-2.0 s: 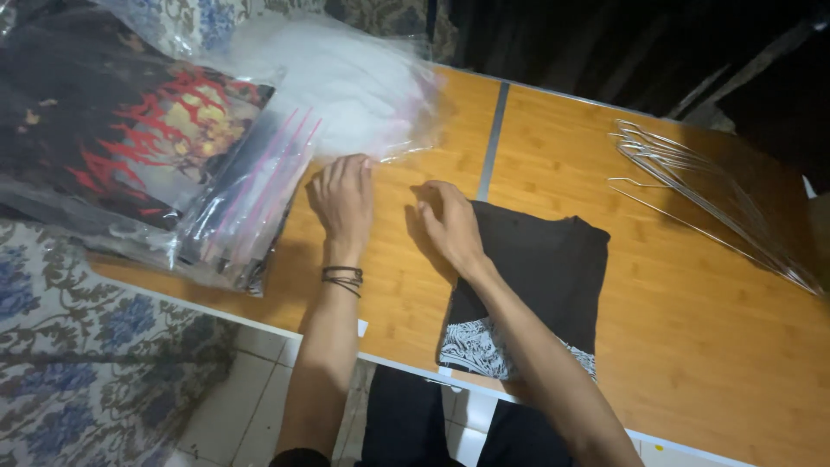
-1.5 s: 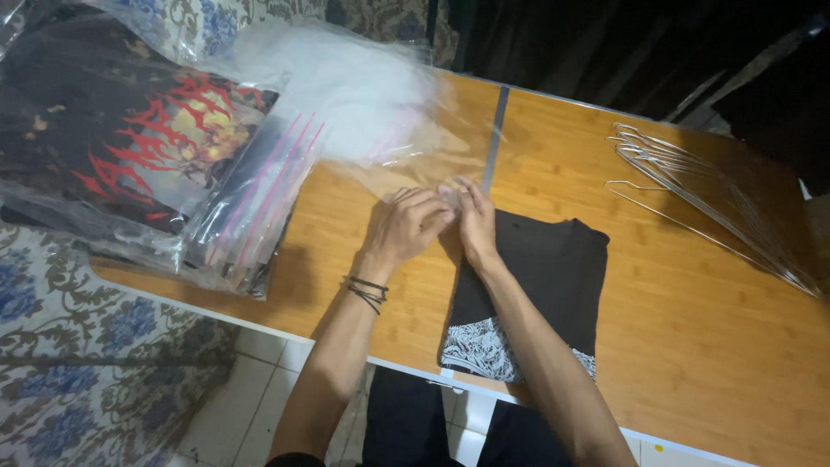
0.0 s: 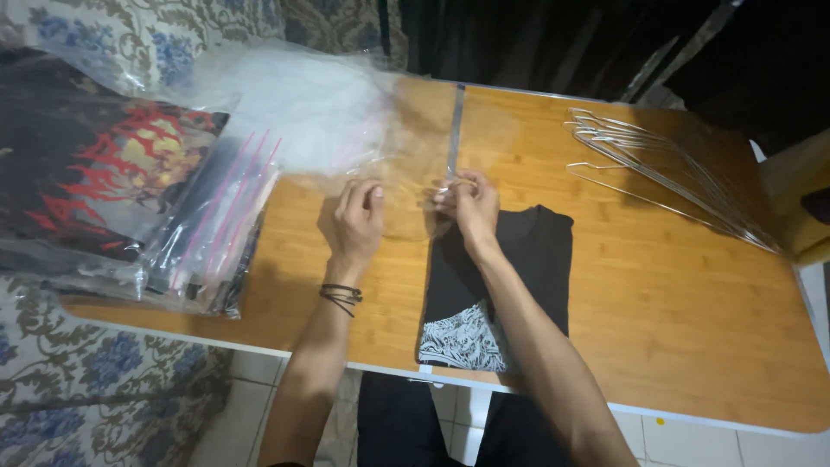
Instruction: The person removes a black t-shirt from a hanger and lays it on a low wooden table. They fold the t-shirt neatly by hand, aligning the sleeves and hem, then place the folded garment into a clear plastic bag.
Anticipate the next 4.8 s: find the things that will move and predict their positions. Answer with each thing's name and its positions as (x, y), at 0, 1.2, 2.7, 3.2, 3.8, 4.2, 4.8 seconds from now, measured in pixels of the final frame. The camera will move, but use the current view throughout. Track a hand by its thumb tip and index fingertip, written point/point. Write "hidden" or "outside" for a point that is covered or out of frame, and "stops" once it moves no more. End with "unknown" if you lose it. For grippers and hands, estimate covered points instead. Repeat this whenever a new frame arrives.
black t-shirt with white print: (506, 285) (488, 291) (603, 372) (569, 384) (580, 396) (572, 409) (677, 394)
clear plastic bag: (415, 158) (412, 175) (496, 242) (496, 242) (496, 242) (496, 242) (492, 253)
left hand: (377, 189)/(376, 185) (397, 208)/(398, 202) (541, 291)/(556, 285) (513, 321)/(530, 303) (557, 354)/(580, 314) (519, 353)/(537, 321) (501, 322)/(502, 308)
right hand: (460, 183)/(458, 172) (514, 269)/(527, 245) (648, 396)/(630, 333) (608, 380)/(599, 341) (585, 394)/(577, 366) (595, 404)/(585, 363) (705, 355)/(687, 331)

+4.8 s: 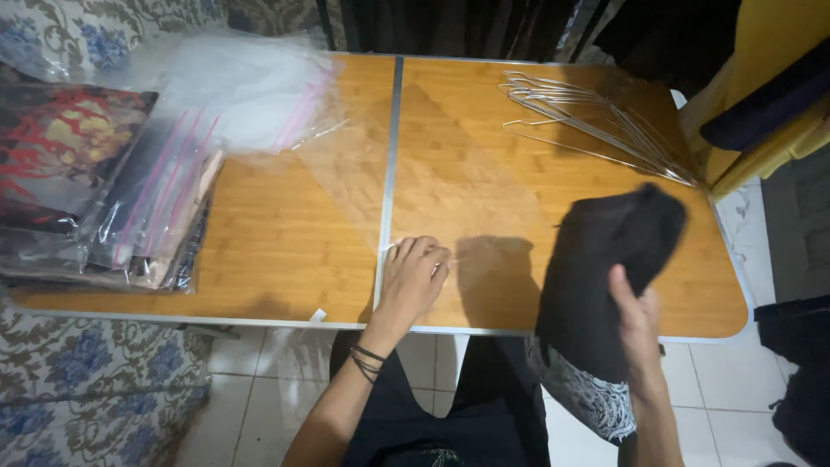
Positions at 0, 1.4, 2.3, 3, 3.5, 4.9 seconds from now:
black t-shirt with white print: (597, 305) (507, 374) (503, 263) (515, 244) (466, 260) (461, 271)
clear plastic bag: (421, 192) (443, 221) (491, 212) (507, 211) (451, 221) (454, 257)
left hand: (447, 267)/(448, 255) (469, 287)/(471, 277) (522, 368)/(524, 326) (500, 347)/(470, 283) (393, 289)/(413, 261) (404, 275)/(463, 257)
right hand: (621, 271)/(610, 255) (470, 331)/(474, 313) (510, 253)/(511, 258) (510, 208)/(513, 210) (449, 256)/(469, 227) (422, 275)/(427, 239)

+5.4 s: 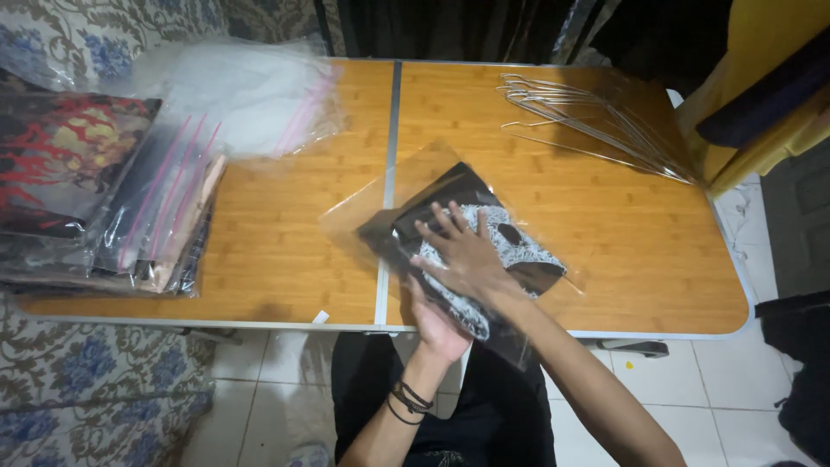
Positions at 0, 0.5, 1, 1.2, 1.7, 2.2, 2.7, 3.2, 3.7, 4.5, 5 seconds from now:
black t-shirt with white print: (459, 252) (454, 257) (460, 233) (462, 240) (453, 236) (449, 241) (481, 209) (459, 134) (447, 244) stops
clear plastic bag: (451, 246) (449, 252) (460, 230) (462, 240) (453, 239) (449, 238) (480, 203) (465, 89) (447, 249) stops
left hand: (407, 273)/(458, 254) (407, 281)/(451, 258) (395, 233)/(420, 234) (392, 226)/(395, 230) (367, 287)/(374, 249) (395, 319)/(402, 306) (347, 149)/(363, 147) (343, 15)/(364, 28) (370, 311)/(376, 307) (377, 303)/(386, 291) (374, 290)/(380, 290)
right hand: (412, 260)/(418, 221) (453, 291)/(446, 252) (568, 300)/(560, 296) (573, 292)/(561, 273) (551, 282)/(551, 249) (539, 297)/(522, 276) (597, 123)/(593, 133) (608, 20)/(594, 26) (556, 298)/(545, 287) (541, 287)/(536, 281) (544, 269)/(537, 279)

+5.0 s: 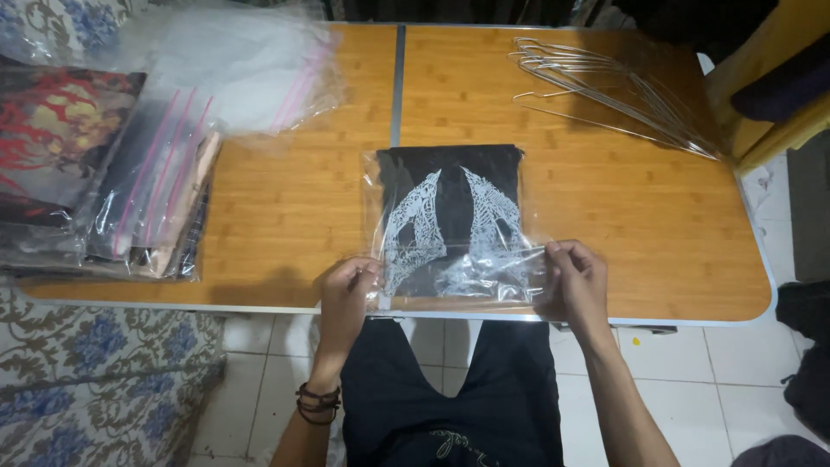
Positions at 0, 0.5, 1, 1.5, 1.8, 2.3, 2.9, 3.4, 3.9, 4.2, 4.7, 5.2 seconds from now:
left hand: (374, 267)/(380, 268) (373, 247)/(378, 252) (382, 252)/(368, 247) (372, 258)/(371, 245) (427, 286)/(431, 266) (430, 289)/(426, 254) (444, 284)/(432, 245) (446, 281)/(445, 246) (418, 294)/(408, 258) (418, 298)/(398, 259) (404, 323)/(389, 273) (385, 301)/(389, 272)
right hand: (552, 247)/(544, 257) (540, 242)/(535, 251) (527, 245)/(545, 243) (546, 250)/(559, 234) (504, 282)/(501, 261) (480, 289)/(486, 252) (454, 287)/(488, 248) (472, 282)/(486, 250) (473, 293)/(512, 252) (472, 298)/(518, 255) (490, 298)/(512, 246) (447, 319)/(445, 265)

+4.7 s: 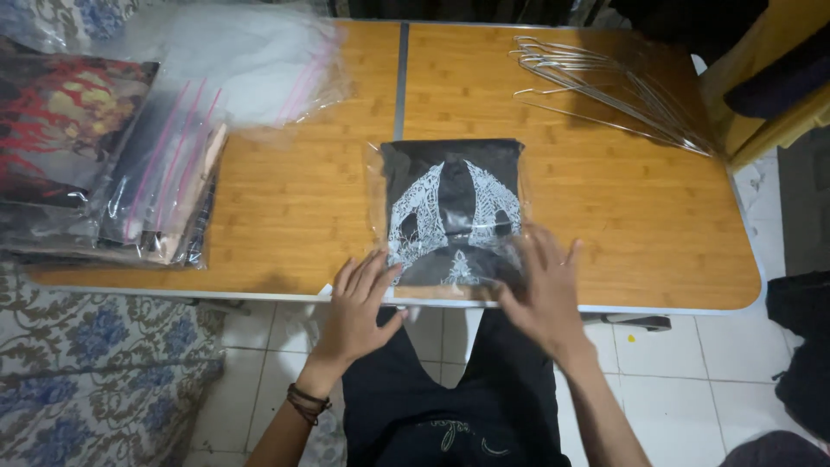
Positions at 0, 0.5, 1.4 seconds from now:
black t-shirt with white print: (455, 213) (455, 213) (476, 168)
clear plastic bag: (455, 219) (459, 224) (476, 159)
left hand: (409, 312)/(395, 262) (390, 290)/(395, 262) (377, 212)/(345, 170)
right hand: (494, 288)/(516, 237) (451, 308)/(451, 254) (523, 176)/(521, 180)

